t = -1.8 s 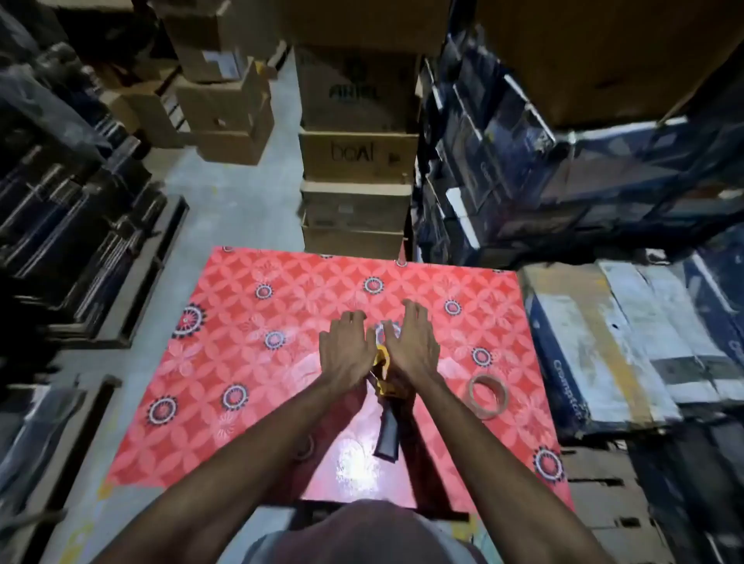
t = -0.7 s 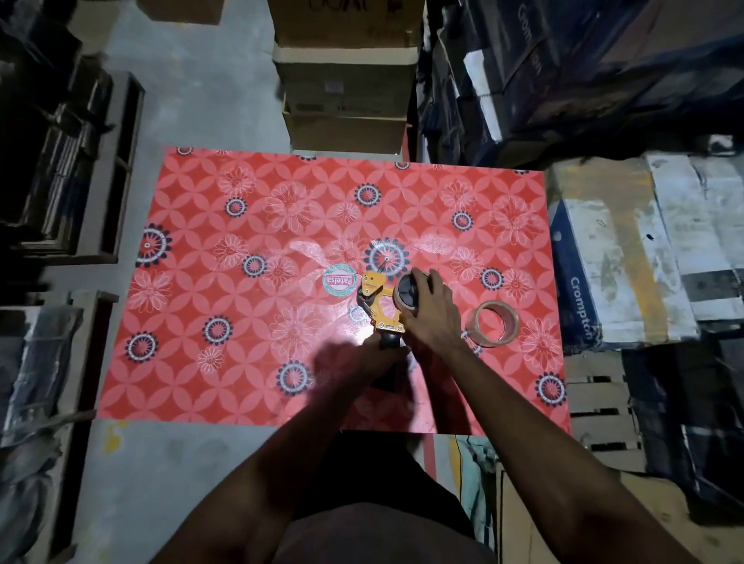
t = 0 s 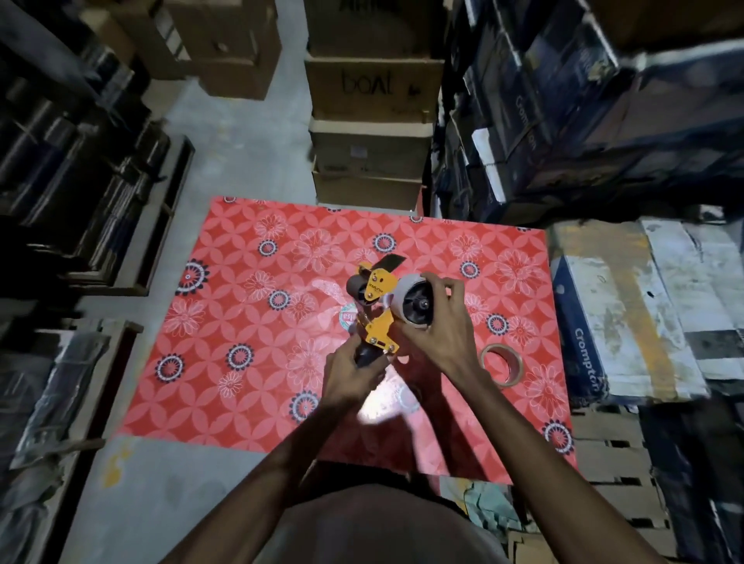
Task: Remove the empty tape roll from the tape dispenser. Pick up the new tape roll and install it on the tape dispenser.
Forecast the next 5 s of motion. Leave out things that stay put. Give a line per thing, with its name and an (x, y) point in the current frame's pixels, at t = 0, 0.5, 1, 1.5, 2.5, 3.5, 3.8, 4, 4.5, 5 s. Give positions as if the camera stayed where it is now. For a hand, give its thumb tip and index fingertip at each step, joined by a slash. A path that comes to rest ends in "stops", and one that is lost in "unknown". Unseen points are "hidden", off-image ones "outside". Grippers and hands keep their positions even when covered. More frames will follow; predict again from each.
yellow tape dispenser with black handle: (378, 322) (347, 325) (338, 334) (337, 342) (366, 346) (373, 363) stops
empty cardboard tape core: (413, 300) (379, 288) (377, 304) (425, 279) (429, 345) (432, 354) stops
full roll of clear tape: (502, 365) (502, 365) (502, 365) (502, 365) (502, 365) (494, 367) (480, 367) (455, 359) (401, 322) (402, 330)
left hand: (392, 356)/(386, 344) (380, 354)/(378, 362) (375, 361)/(370, 369) (366, 371)/(348, 386) (379, 381)/(360, 387) (417, 385)/(410, 365) (418, 368)/(419, 362) (442, 375)/(422, 320) (411, 325)/(383, 289) (378, 321)/(377, 308)
right hand: (400, 325)/(423, 277) (368, 312)/(379, 258) (373, 330)/(375, 279) (409, 300)/(429, 249) (421, 370)/(427, 332) (503, 395)/(490, 342) (482, 398)/(477, 340) (467, 388)/(456, 328) (404, 360)/(411, 297) (410, 358)/(409, 315)

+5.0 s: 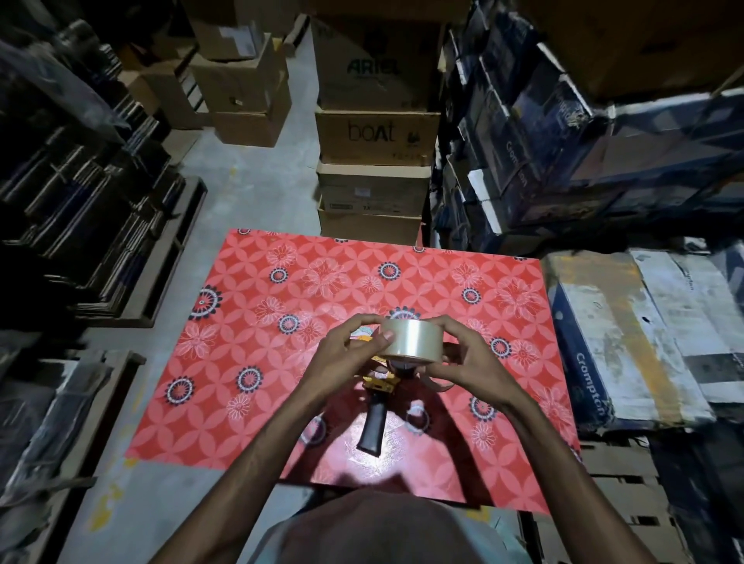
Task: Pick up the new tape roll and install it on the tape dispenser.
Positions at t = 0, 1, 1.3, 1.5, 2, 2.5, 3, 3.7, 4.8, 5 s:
yellow tape dispenser with black handle: (379, 379) (379, 379) (379, 379) (379, 379) (379, 379) (379, 379) (379, 379) (369, 359) (355, 290) (353, 290)
full roll of clear tape: (412, 341) (410, 368) (411, 371) (410, 370) (416, 358) (410, 348) (406, 347) (395, 348) (401, 282) (401, 274)
left hand: (390, 332)/(388, 321) (390, 350)/(387, 356) (388, 354)/(387, 359) (384, 351)/(384, 356) (384, 341)/(383, 346) (373, 345)/(379, 337) (357, 369)/(345, 377) (390, 398)/(381, 412) (375, 352)/(366, 350) (373, 350)/(365, 345)
right hand: (420, 368)/(418, 327) (398, 371)/(407, 325) (397, 387)/(400, 334) (399, 390)/(402, 336) (400, 386)/(409, 323) (398, 374)/(409, 316) (401, 371)/(402, 320) (399, 383)/(389, 332) (398, 316)/(397, 255) (399, 310)/(397, 247)

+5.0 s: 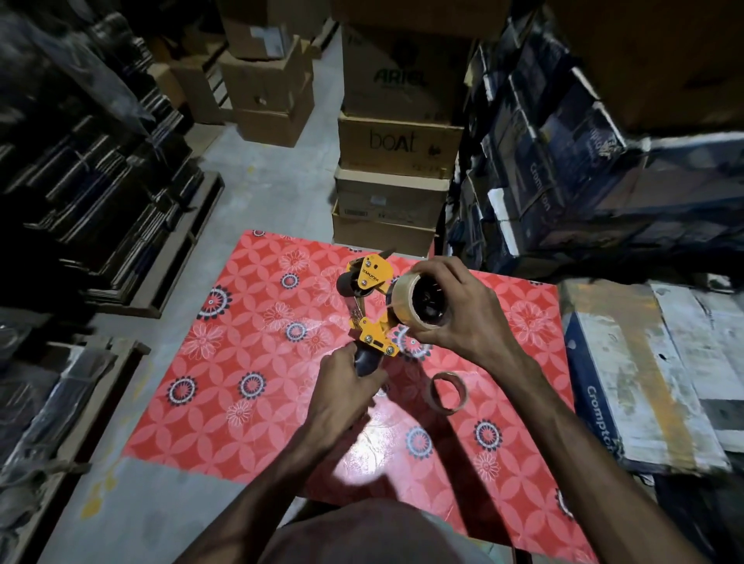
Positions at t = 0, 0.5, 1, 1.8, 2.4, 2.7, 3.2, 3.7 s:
yellow tape dispenser with black handle: (373, 323) (367, 320) (355, 316) (364, 335) (368, 335) (369, 337) (366, 345) (357, 343)
full roll of clear tape: (418, 300) (414, 293) (400, 293) (410, 311) (413, 303) (414, 310) (413, 317) (400, 314)
left hand: (382, 373)/(374, 367) (375, 366)/(363, 361) (366, 365)/(351, 358) (372, 386)/(366, 381) (380, 383)/(373, 374) (383, 388)/(378, 379) (380, 395)/(371, 389) (373, 396)/(361, 389)
right hand: (413, 335)/(416, 271) (400, 323)/(411, 262) (388, 325)/(394, 260) (404, 252)/(404, 271) (432, 254)/(433, 286) (415, 261)/(411, 254) (400, 342)/(407, 286) (384, 333)/(395, 289)

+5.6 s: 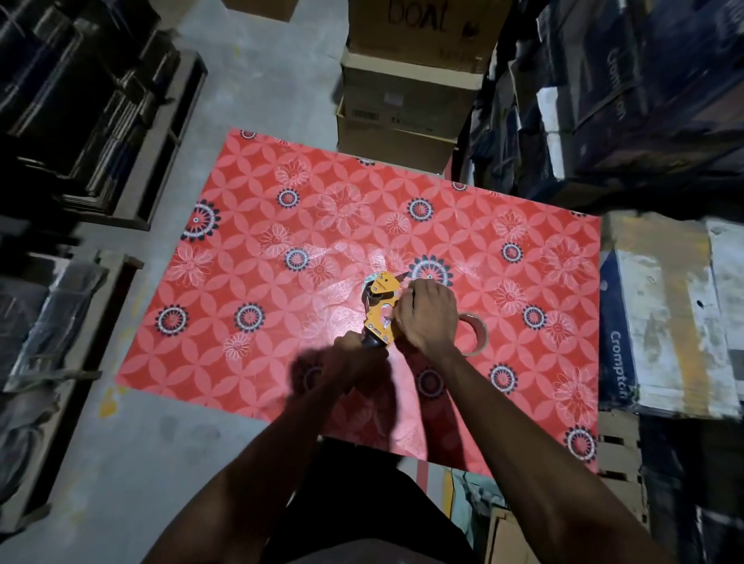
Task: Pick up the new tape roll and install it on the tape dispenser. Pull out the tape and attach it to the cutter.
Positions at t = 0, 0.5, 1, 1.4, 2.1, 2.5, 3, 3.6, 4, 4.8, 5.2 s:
yellow tape dispenser with black handle: (379, 316) (382, 316) (384, 315) (410, 271) (406, 248) (403, 262) (413, 265) (416, 273) (424, 284) (429, 290) (441, 291)
full roll of clear tape: (406, 312) (403, 317) (408, 308) (441, 247) (467, 238) (448, 254) (441, 254) (427, 269) (429, 278) (434, 289) (445, 291)
right hand: (409, 292)/(414, 295) (412, 298)/(414, 303) (419, 287)/(418, 293) (457, 218)/(449, 219) (395, 281)/(403, 258) (443, 272)/(453, 250) (435, 270)/(441, 248) (441, 286)/(442, 283) (434, 296)/(435, 283) (460, 263)/(468, 262) (494, 230)/(498, 233)

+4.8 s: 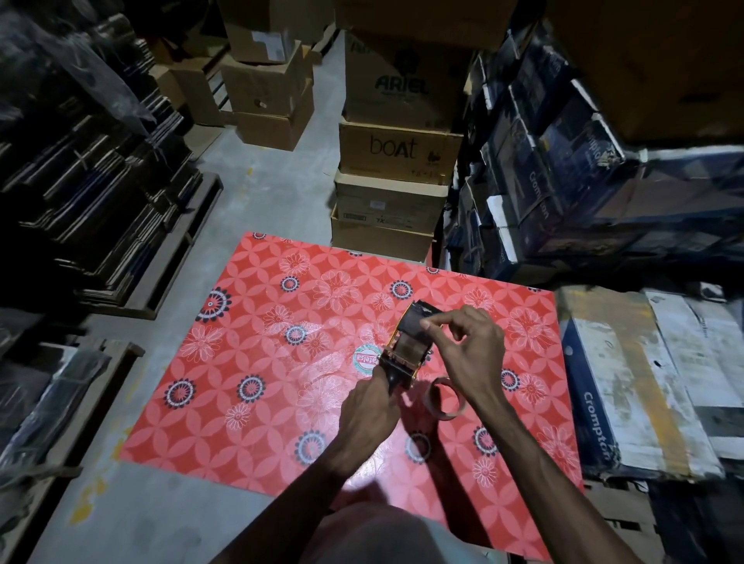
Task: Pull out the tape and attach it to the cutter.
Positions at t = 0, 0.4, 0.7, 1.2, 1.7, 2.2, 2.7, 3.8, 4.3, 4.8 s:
yellow tape dispenser with black handle: (407, 350) (416, 350) (416, 351) (422, 363) (417, 364) (417, 363) (427, 370) (418, 375) (419, 382) (413, 379)
full roll of clear tape: (410, 349) (420, 350) (418, 351) (424, 364) (419, 367) (419, 365) (430, 373) (422, 378) (426, 388) (419, 386)
left hand: (403, 390)/(392, 378) (401, 398)/(396, 374) (403, 397)/(397, 374) (405, 408)/(393, 387) (399, 411)/(387, 393) (401, 407)/(392, 388) (408, 418)/(401, 385) (399, 425)/(393, 373) (400, 425)/(412, 362) (394, 420)/(386, 366)
right hand: (425, 322)/(430, 322) (447, 297)/(451, 299) (442, 305)/(444, 310) (448, 323)/(451, 321) (441, 316)/(442, 316) (436, 322)/(440, 323) (449, 327)/(454, 329) (435, 335)/(440, 335) (434, 341)/(440, 342) (429, 335)/(437, 338)

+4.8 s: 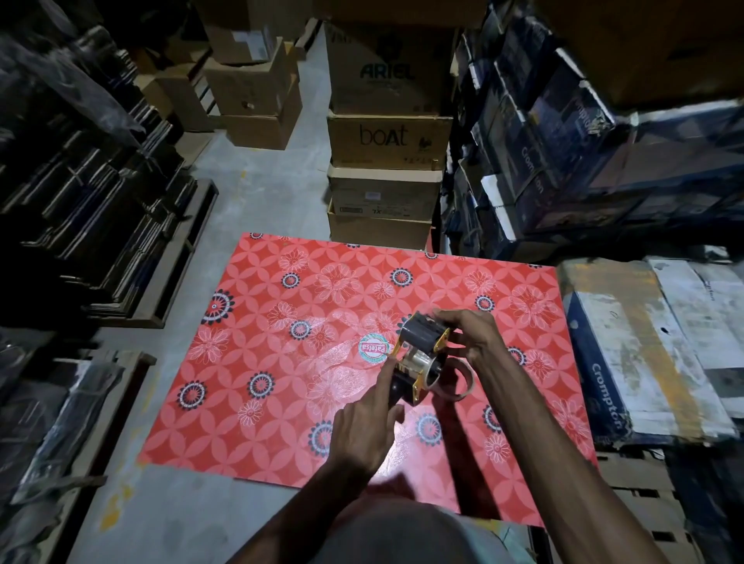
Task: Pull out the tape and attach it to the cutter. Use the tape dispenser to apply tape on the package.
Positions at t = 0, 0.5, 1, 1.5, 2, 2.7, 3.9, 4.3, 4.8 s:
yellow tape dispenser with black handle: (416, 362) (408, 365) (412, 358) (405, 357) (391, 331) (414, 345) (410, 360) (399, 370) (395, 370)
full roll of clear tape: (423, 367) (422, 376) (418, 368) (419, 364) (416, 331) (432, 304) (428, 316) (407, 334) (407, 337)
left hand: (401, 403)/(389, 351) (392, 406)/(396, 358) (388, 401)/(396, 342) (389, 395)/(381, 341) (394, 370)/(389, 326) (351, 334)/(366, 344) (360, 380)/(363, 372) (346, 367)/(346, 363) (318, 347)/(320, 346)
right hand: (429, 317)/(438, 319) (420, 325)/(423, 326) (432, 318)/(434, 313) (448, 356)/(443, 367) (389, 358)/(376, 373) (411, 369)/(429, 337) (421, 382)/(441, 327) (429, 399)/(436, 371) (432, 399)/(427, 365)

